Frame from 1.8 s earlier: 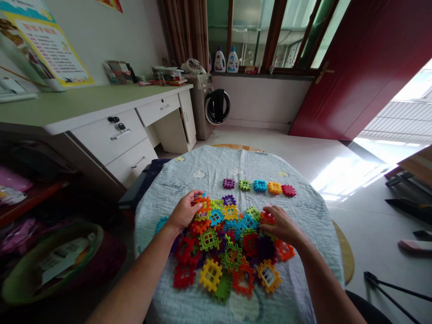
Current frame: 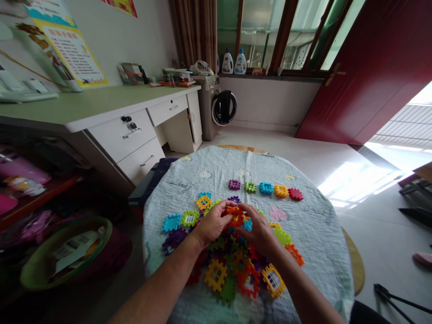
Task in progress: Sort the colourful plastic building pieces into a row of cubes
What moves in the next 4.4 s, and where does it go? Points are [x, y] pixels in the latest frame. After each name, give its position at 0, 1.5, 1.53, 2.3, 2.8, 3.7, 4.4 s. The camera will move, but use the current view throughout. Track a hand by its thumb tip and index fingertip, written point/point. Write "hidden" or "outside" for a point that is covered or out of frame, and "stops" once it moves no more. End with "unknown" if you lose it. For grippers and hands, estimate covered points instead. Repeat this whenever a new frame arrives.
orange plastic building piece: [237, 219] [234, 212] [232, 210] [220, 181] stops
left hand: [238, 215]/[238, 206] [230, 218]/[238, 206] [228, 216]/[237, 204] [214, 189]/[220, 180] [216, 188]/[220, 182] [209, 219]/[211, 215] [199, 218]/[205, 209]
right hand: [237, 227]/[237, 205] [240, 225]/[240, 204] [241, 225]/[242, 204] [260, 218]/[256, 209] [260, 218]/[256, 210] [262, 220]/[260, 212] [265, 219]/[263, 212]

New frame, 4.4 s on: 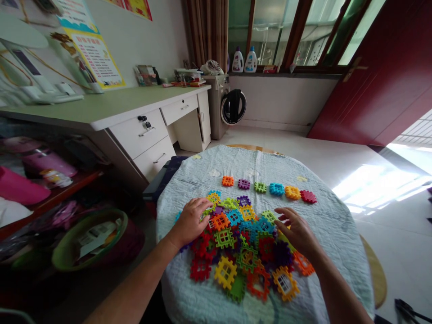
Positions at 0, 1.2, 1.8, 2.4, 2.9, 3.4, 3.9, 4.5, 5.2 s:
orange plastic building piece: [220, 221] [216, 209] [219, 207] [238, 219] [236, 220] [236, 216] [243, 216] hidden hidden
orange plastic building piece: [303, 263] [303, 263] [307, 259] [274, 219] [253, 221] [251, 217] [249, 216] [250, 218] [243, 205]
left hand: [209, 216]/[216, 207] [221, 211]/[222, 206] [216, 205]/[219, 201] [230, 219]/[230, 206] [233, 232]/[242, 214] [235, 226]/[243, 210] [240, 225]/[249, 207] [247, 229]/[251, 216] [241, 214]/[246, 202]
right hand: [276, 220]/[274, 213] [285, 224]/[281, 215] [306, 252]/[302, 246] [274, 215]/[273, 213] [260, 228]/[255, 219] [254, 225]/[253, 214] [259, 219]/[257, 212] [274, 216]/[272, 210] [275, 217]/[272, 211]

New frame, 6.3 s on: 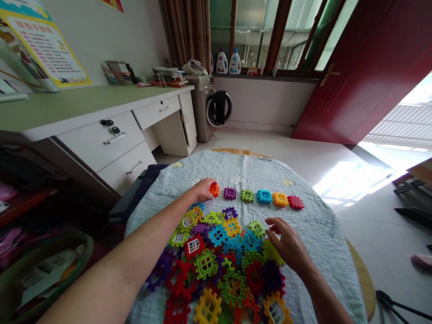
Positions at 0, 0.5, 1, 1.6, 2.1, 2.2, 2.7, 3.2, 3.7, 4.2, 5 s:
yellow plastic building piece: [232, 227] [232, 227] [232, 227] [232, 227] [232, 227] [232, 227] [232, 227] [240, 225] [235, 246] [216, 244] [239, 241]
yellow plastic building piece: [195, 214] [195, 214] [205, 216] [212, 230] [212, 230] [212, 230] [212, 230] [212, 230] [212, 230] [210, 237] [235, 237]
left hand: [212, 197]/[217, 187] [200, 196]/[205, 185] [203, 222]/[211, 211] [184, 234]/[191, 228] [187, 233]/[188, 226] [188, 230]/[190, 223] [178, 217]/[180, 218] [177, 218]/[179, 219] stops
right hand: [268, 230]/[264, 224] [269, 230]/[265, 224] [266, 233]/[264, 228] [263, 234]/[260, 229] [261, 235]/[257, 231] [259, 235]/[255, 230] [237, 235]/[233, 222] [246, 232]/[237, 227] [232, 245]/[225, 249] [214, 248]/[210, 248] [240, 250]/[235, 238]

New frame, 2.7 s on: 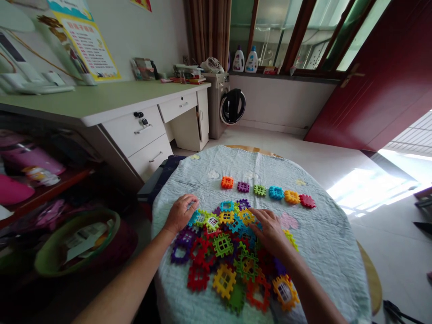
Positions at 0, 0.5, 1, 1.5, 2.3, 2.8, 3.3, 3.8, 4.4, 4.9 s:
yellow plastic building piece: [247, 216] [256, 213] [251, 230] [233, 228] [253, 228] [256, 227] [255, 227] [254, 227] [253, 227] [284, 214]
yellow plastic building piece: [227, 217] [227, 217] [227, 217] [225, 223] [248, 225] [249, 224] [249, 225] [249, 225] [248, 225] hidden
right hand: [251, 223]/[247, 211] [261, 220]/[252, 215] [247, 229]/[241, 232] [230, 231]/[227, 231] [253, 236]/[249, 225] [253, 233]/[251, 224] [253, 236]/[249, 223] [252, 236]/[247, 224] [251, 236]/[247, 225] [279, 216]/[284, 207]

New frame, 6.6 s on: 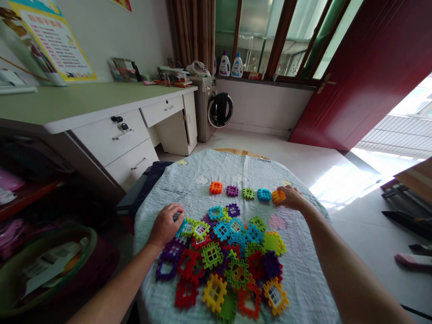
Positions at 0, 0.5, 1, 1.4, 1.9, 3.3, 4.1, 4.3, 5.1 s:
solid lime green building piece: [273, 243] [273, 243] [273, 243] [273, 243] [273, 243] [267, 242] [271, 238] [271, 238] [279, 230]
green lattice building piece: [258, 224] [258, 224] [258, 224] [258, 224] [258, 224] [273, 222] stops
right hand: [277, 203]/[276, 191] [282, 218]/[280, 205] [278, 233]/[273, 224] [278, 229]/[274, 222] [269, 234]/[257, 217] [270, 239]/[273, 238] unknown

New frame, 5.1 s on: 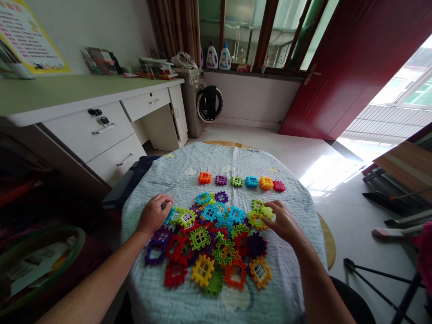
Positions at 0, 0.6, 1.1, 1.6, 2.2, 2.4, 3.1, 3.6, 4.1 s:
solid lime green building piece: [265, 212] [261, 209] [268, 210] [269, 210] [268, 209] [260, 205] [227, 219] [189, 177] [191, 178]
left hand: [170, 202]/[172, 203] [170, 202]/[172, 203] [170, 202]/[172, 203] [171, 201]/[172, 203] [172, 198]/[172, 196] [196, 211]/[199, 201] [224, 226]/[228, 213] [187, 184]/[191, 173] [186, 185]/[193, 173]
right hand: [263, 218]/[262, 207] [266, 210]/[262, 206] [271, 208]/[272, 205] [266, 215]/[267, 206] [266, 214]/[267, 205] [260, 213]/[259, 201] [238, 228]/[237, 203] [258, 210]/[256, 198] [261, 209]/[258, 199]

